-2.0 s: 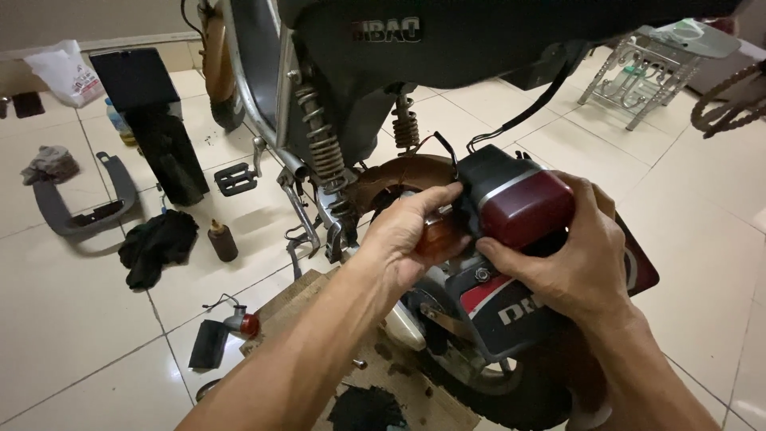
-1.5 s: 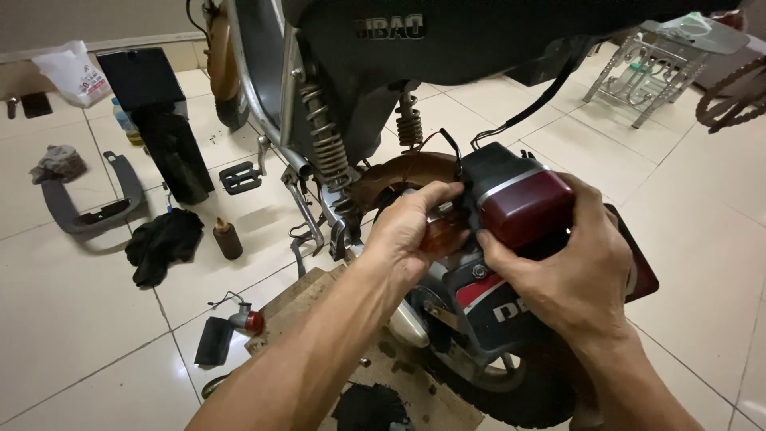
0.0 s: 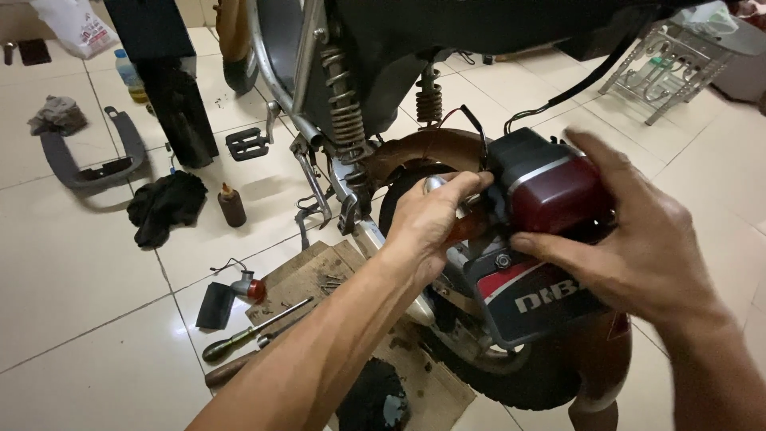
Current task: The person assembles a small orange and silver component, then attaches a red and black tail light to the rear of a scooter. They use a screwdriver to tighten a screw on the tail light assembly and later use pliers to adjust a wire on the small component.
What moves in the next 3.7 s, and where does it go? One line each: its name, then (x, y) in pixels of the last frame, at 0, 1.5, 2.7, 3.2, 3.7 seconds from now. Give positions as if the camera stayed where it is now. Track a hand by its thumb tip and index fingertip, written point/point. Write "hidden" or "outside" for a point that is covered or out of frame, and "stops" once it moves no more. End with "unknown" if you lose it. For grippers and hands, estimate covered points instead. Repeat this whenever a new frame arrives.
right hand: (523, 248)/(576, 133) (540, 227)/(575, 129) (532, 229)/(571, 131) (487, 226)/(591, 141) (503, 222)/(591, 148)

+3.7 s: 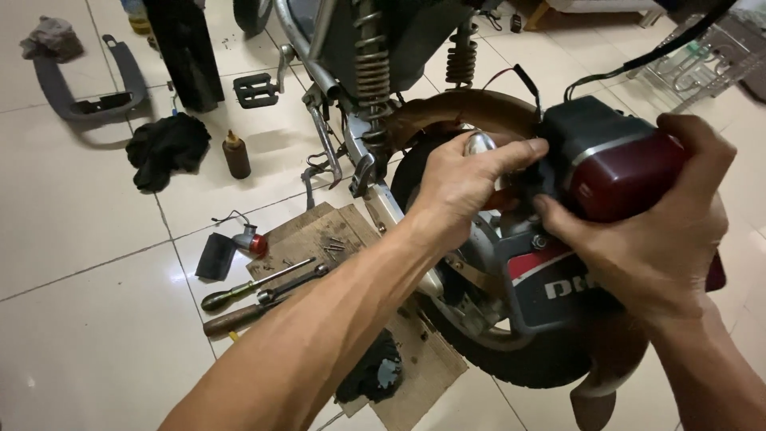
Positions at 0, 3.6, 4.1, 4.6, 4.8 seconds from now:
orange and silver turn signal with black bracket: (500, 189) (329, 139) (250, 251) (200, 272) (199, 268)
left hand: (541, 147)/(516, 150) (337, 112)/(340, 90) (273, 223)/(281, 213) (201, 242)/(207, 236) (198, 242)/(214, 237)

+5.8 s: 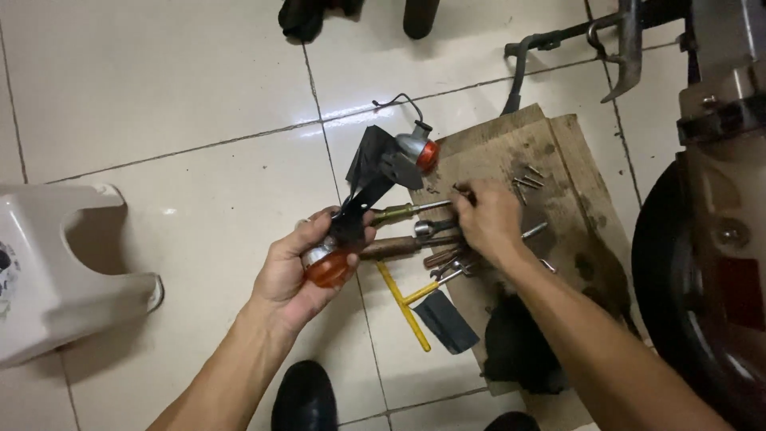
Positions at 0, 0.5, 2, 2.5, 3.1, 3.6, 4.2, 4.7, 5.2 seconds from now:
orange and silver turn signal with black bracket: (335, 251) (331, 255) (343, 271) (346, 274) stops
small metal screw: (433, 190) (430, 182) hidden hidden hidden (368, 248) (358, 252) (366, 250) hidden
left hand: (330, 215)/(340, 210) (328, 220)/(337, 212) (347, 237)/(350, 226) (355, 237)/(357, 232) (363, 239)/(363, 234) (357, 239)/(358, 231) (355, 238)/(357, 231) (363, 236)/(365, 234) (359, 241)/(366, 244)
right hand: (452, 199)/(461, 192) (427, 186)/(439, 185) (360, 238)/(357, 232) (369, 238)/(372, 254) (372, 233)/(383, 265) (376, 250)/(372, 241) (366, 249)/(361, 250) (373, 248)/(371, 248) (387, 245)/(385, 246)

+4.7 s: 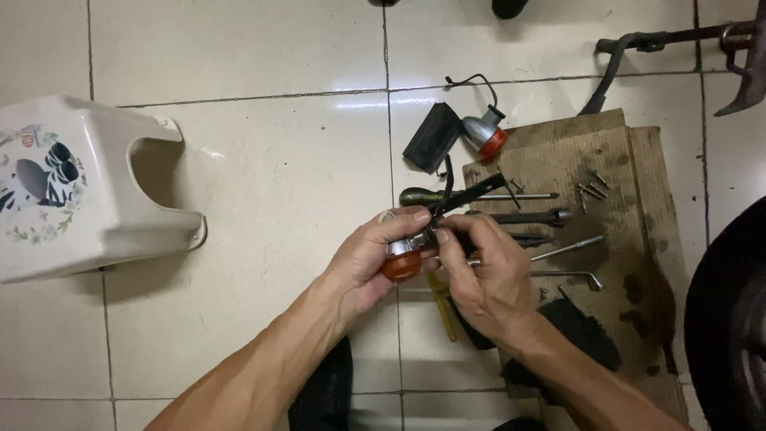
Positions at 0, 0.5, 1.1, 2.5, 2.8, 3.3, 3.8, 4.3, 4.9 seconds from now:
orange and silver turn signal with black bracket: (406, 251) (403, 255) (392, 253) (398, 259) (395, 258) (391, 257) (392, 256) (389, 250) (389, 259)
left hand: (430, 214)/(426, 213) (425, 219)/(427, 224) (403, 217)/(415, 219) (433, 222)/(423, 228) (431, 221)/(421, 227) (429, 231)/(417, 237) (431, 234)/(417, 235) (430, 230)/(413, 229) (432, 247)/(414, 235)
right hand: (444, 228)/(440, 227) (455, 228)/(450, 228) (439, 227)/(436, 221) (435, 237)/(433, 246) (435, 233)/(432, 234) (434, 240)/(430, 245) (440, 237)/(436, 259) (435, 244)/(427, 236) (434, 250)/(428, 256)

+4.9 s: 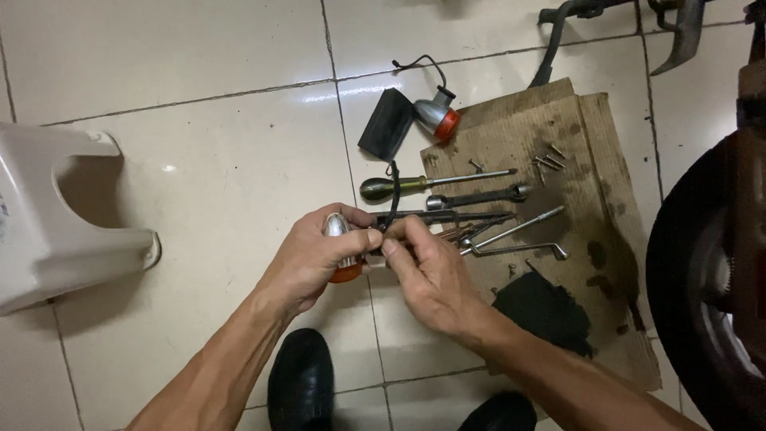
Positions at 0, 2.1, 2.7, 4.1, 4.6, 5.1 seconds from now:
orange and silver turn signal with black bracket: (345, 256) (275, 241) stops
wooden-handled screwdriver: (431, 217) (655, 146) (620, 148) (563, 166) (482, 210) (472, 222)
left hand: (386, 239)/(371, 228) (281, 218)/(298, 189) (285, 224)/(300, 194) stops
right hand: (389, 242)/(385, 248) (653, 163)/(660, 156) (628, 174)/(619, 167) (619, 156)/(607, 145) (504, 211)/(511, 208) (487, 243)/(499, 211)

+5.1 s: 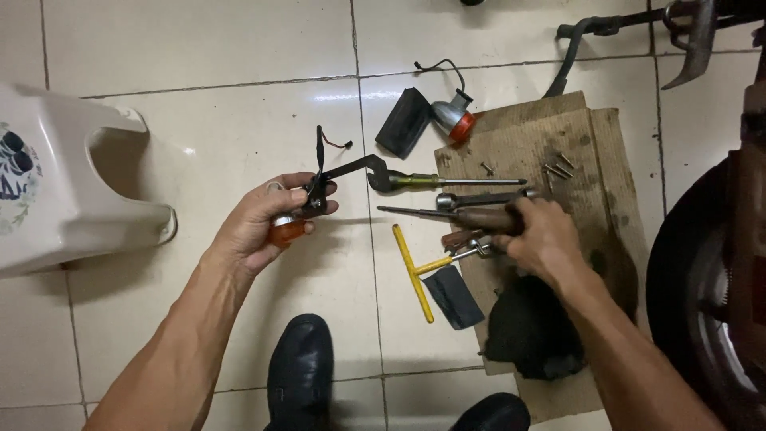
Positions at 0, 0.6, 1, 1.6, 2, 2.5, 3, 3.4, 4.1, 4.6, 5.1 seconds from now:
green-handled screwdriver: (432, 181) (434, 183) (602, 134) (573, 134) (511, 164) (480, 179) (477, 186) (474, 189) (471, 196) (469, 208) (459, 207)
left hand: (306, 197)/(317, 178) (315, 201)/(328, 183) (304, 199)/(317, 181) (312, 204)/(324, 185) (318, 205)/(326, 186) (319, 204)/(327, 184) (320, 207)/(325, 187) (318, 210)/(325, 191) (314, 212)/(316, 195) (316, 212)/(301, 210) (307, 213)/(293, 211)
right hand: (494, 240)/(507, 211) (408, 196)/(403, 182) (615, 121)/(642, 94) (652, 115)/(714, 50) (569, 152)/(604, 110) (530, 173)/(564, 140) (529, 183)/(556, 144) (525, 193)/(554, 152) (524, 183)/(524, 193) (520, 181)/(512, 188) (512, 211)/(508, 194)

